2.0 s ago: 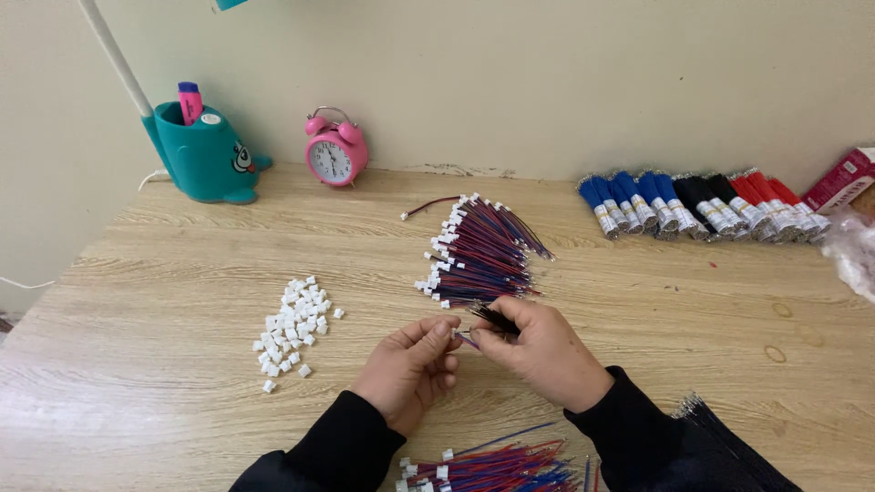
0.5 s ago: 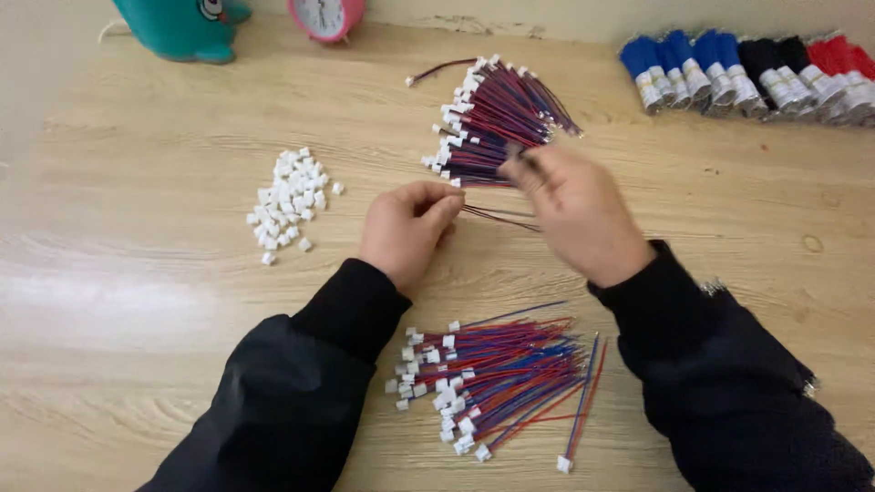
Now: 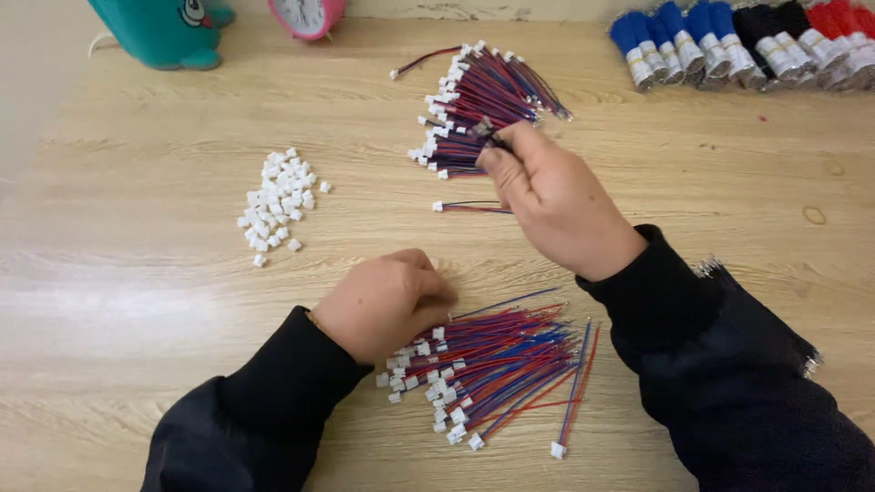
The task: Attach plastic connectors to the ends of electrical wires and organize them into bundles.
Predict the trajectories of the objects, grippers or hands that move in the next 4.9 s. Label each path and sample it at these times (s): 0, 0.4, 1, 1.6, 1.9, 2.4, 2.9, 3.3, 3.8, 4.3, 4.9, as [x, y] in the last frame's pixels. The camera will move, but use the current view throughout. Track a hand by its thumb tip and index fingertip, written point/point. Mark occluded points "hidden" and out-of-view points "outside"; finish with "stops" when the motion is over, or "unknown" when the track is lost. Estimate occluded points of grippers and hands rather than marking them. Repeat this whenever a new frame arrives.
small bunch of black wires: [494, 138] [487, 163] [488, 181] [477, 203] [496, 178] [495, 183] [491, 187] [488, 188] [486, 187] [476, 192] [527, 113]
red and blue wires with white connector: [500, 303] [509, 310] [503, 260] [457, 220] [478, 228] [481, 226] [462, 218] [445, 207] [442, 204] [442, 205] [445, 171]
left hand: [448, 311]/[448, 300] [448, 323]/[461, 321] [453, 255]/[469, 242] [450, 212]/[453, 205] [459, 232]/[459, 216] [456, 220]/[461, 207] [451, 212]/[455, 207] [435, 209]/[437, 194] [435, 207]/[437, 192] [445, 208]/[443, 197] [468, 246]/[482, 215]
right hand: [490, 149]/[483, 165] [477, 173]/[493, 188] [483, 191]/[483, 195] [449, 206]/[438, 207] [476, 187]/[470, 181] [474, 193]/[468, 192] [464, 201]/[460, 197] [464, 210]/[467, 206] [462, 210]/[465, 207] [459, 211]/[462, 209] [523, 118]/[505, 128]

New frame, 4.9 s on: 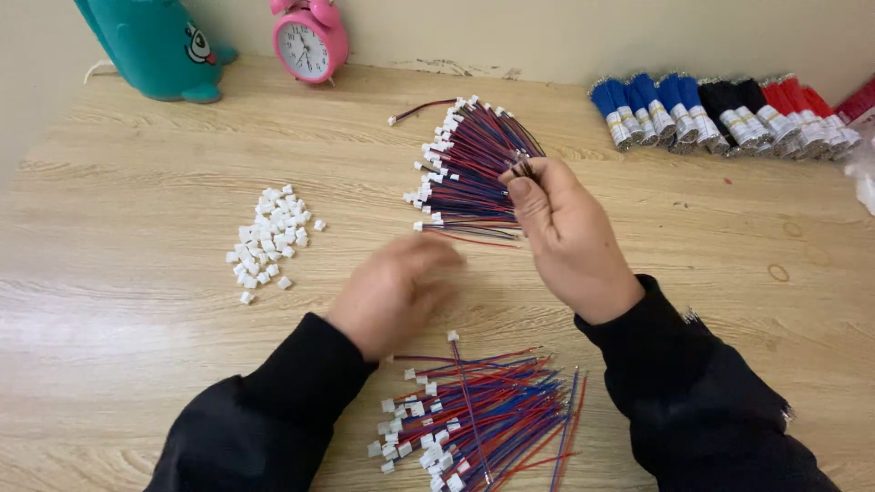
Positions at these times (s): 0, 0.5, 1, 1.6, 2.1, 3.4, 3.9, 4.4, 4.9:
small bunch of black wires: [524, 171] [481, 210] [488, 224] [464, 232] [475, 239] [481, 236] [483, 238] [479, 240] [476, 241]
red and blue wires with white connector: [466, 399] [487, 382] [489, 295] [475, 281] [473, 299] [442, 252] stops
left hand: [460, 290]/[475, 260] [453, 344]/[461, 339] [425, 274]/[432, 254] [436, 258]/[435, 237] [437, 247]/[438, 239] [430, 250]/[431, 228] stops
right hand: [520, 176]/[502, 182] [475, 221]/[489, 248] [473, 228]/[459, 228] [463, 230]/[455, 250] [451, 246]/[454, 258] [458, 255]/[460, 246] [458, 246]/[456, 245] [454, 252]/[456, 247] [457, 253]/[460, 250]

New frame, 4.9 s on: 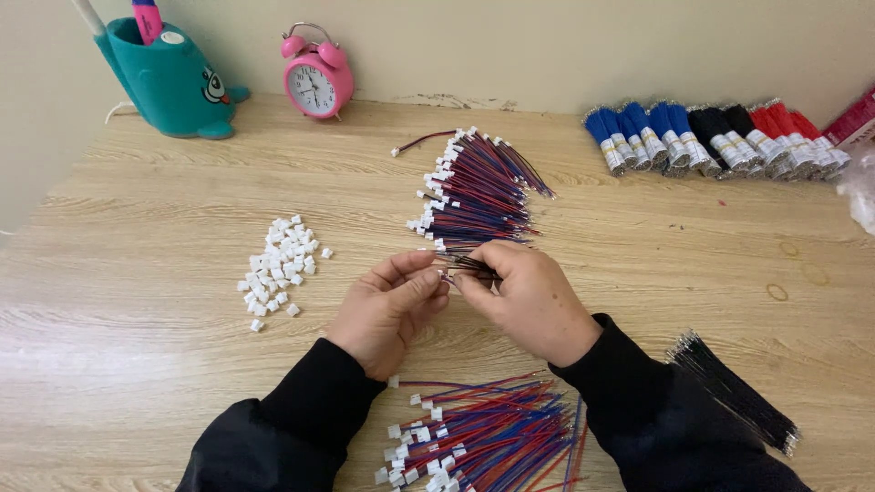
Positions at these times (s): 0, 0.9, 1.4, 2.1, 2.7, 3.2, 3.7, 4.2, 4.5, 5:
small bunch of black wires: [477, 268] [472, 265] [474, 268] [513, 241] [489, 236] [479, 253] [480, 272] stops
red and blue wires with white connector: [458, 385] [458, 385] [458, 385] [458, 385] [457, 383] [453, 278] [447, 281] [453, 283] [446, 283] [447, 280]
left hand: [434, 275]/[432, 257] [442, 272]/[445, 262] [444, 276]/[449, 267] [411, 401]/[416, 366] [404, 379]/[405, 362] [429, 299]/[434, 289] [437, 280]/[438, 272] [430, 279]/[444, 266] [426, 278]/[434, 260] [429, 278]/[433, 256]
right hand: [460, 279]/[462, 277] [462, 272]/[458, 272] [458, 274]/[456, 272] [509, 240]/[489, 243] [485, 247]/[476, 248] [460, 261]/[455, 264] [458, 280]/[452, 276] [461, 277]/[462, 269] [458, 284]/[459, 280] [459, 283]/[460, 281]

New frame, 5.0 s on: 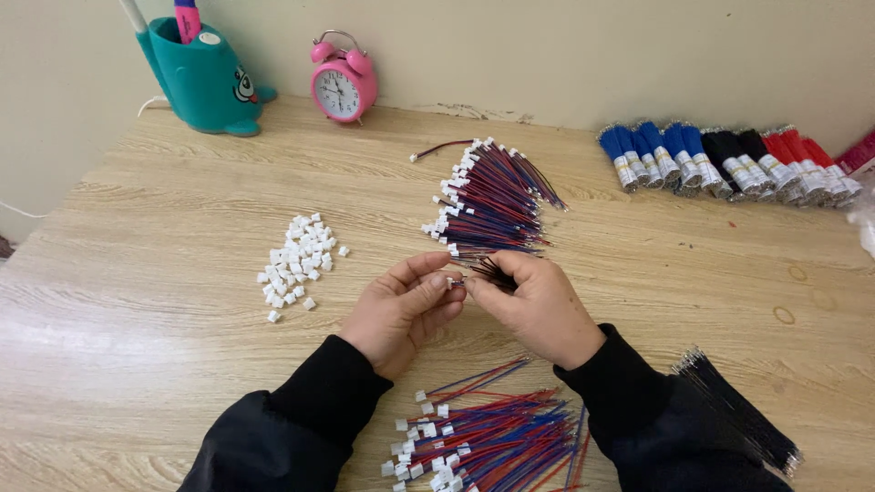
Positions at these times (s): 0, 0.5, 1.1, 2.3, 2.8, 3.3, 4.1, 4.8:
small bunch of black wires: [496, 275] [489, 275] [537, 221] [490, 271] [486, 288] [497, 276] [497, 277] [490, 282]
red and blue wires with white connector: [459, 283] [460, 284] [484, 285] hidden hidden hidden hidden hidden
red and blue wires with white connector: [473, 379] [473, 379] [473, 379] [486, 306] [472, 308] [468, 296] [469, 299] [459, 291]
left hand: [443, 280]/[448, 259] [451, 282]/[452, 264] [454, 288]/[452, 249] [455, 313]/[456, 291] [459, 292]/[457, 287] [446, 289]/[452, 276] [455, 288]/[458, 283] [443, 287]/[445, 269]
right hand: [472, 286]/[472, 285] [468, 284]/[468, 284] [519, 224]/[504, 228] [485, 277]/[479, 283] [469, 296]/[462, 292] [478, 286]/[472, 282] [470, 285]/[466, 279] [473, 290]/[465, 286]

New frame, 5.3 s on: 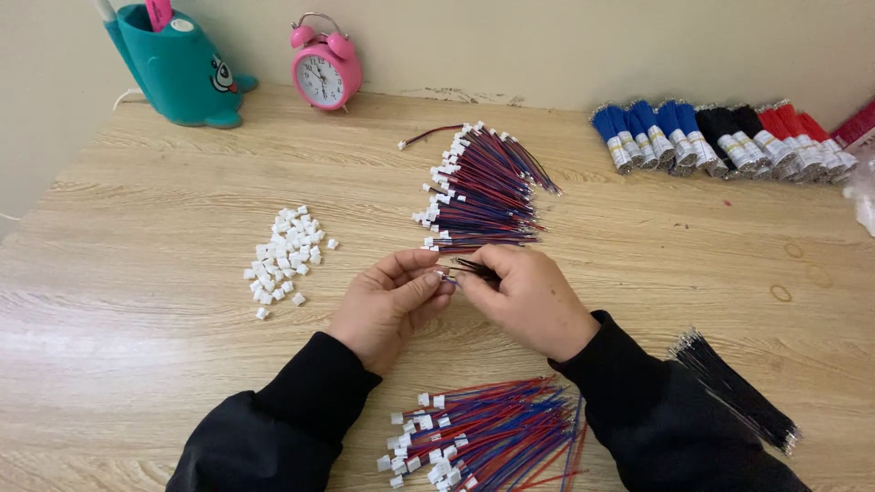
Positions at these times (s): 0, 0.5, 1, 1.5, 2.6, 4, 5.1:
small bunch of black wires: [480, 271] [474, 272] [508, 217] [484, 230] [486, 266] [480, 276] [517, 215]
red and blue wires with white connector: [451, 279] [452, 283] [477, 285] [469, 280] hidden hidden hidden
red and blue wires with white connector: hidden hidden [483, 388] [497, 397] [454, 282] [448, 280] [475, 281]
left hand: [437, 277]/[437, 258] [444, 279]/[446, 264] [430, 278]/[434, 246] [431, 394]/[430, 383] [434, 285]/[432, 263] [438, 281]/[434, 261] [444, 298]/[453, 252]
right hand: [461, 277]/[463, 275] [459, 278]/[455, 274] [500, 220]/[488, 228] [484, 237]/[478, 249] [460, 268]/[455, 274] [455, 284]/[458, 287] [502, 218]/[488, 220]

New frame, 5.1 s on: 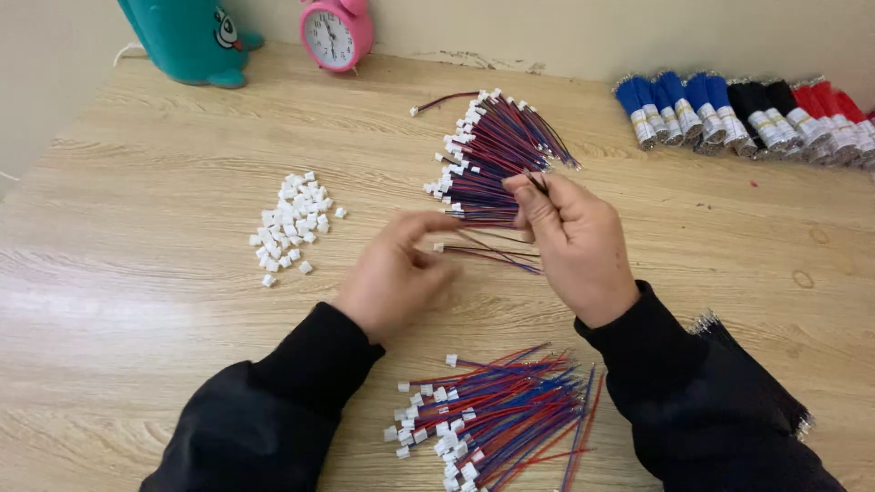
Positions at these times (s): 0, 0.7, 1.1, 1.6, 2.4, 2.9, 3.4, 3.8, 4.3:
small bunch of black wires: [537, 184] [479, 239] [489, 233] [491, 251] [500, 243] [490, 246] stops
red and blue wires with white connector: [488, 254] [461, 249] hidden hidden hidden hidden hidden hidden hidden
red and blue wires with white connector: [500, 368] [506, 365] [495, 296] [467, 269] [466, 259] stops
left hand: [456, 271]/[466, 223] [464, 360]/[459, 348] [453, 289]/[460, 276] [457, 267]/[454, 258] [440, 252]/[451, 239] [441, 242]/[453, 250] [439, 237]/[453, 246] [441, 239]/[453, 246] [448, 238]/[457, 248]
right hand: [522, 188]/[506, 190] [480, 244]/[477, 253] [485, 238]/[476, 245] [469, 255]/[467, 265] [476, 251]/[472, 247] [471, 259]/[474, 258] stops

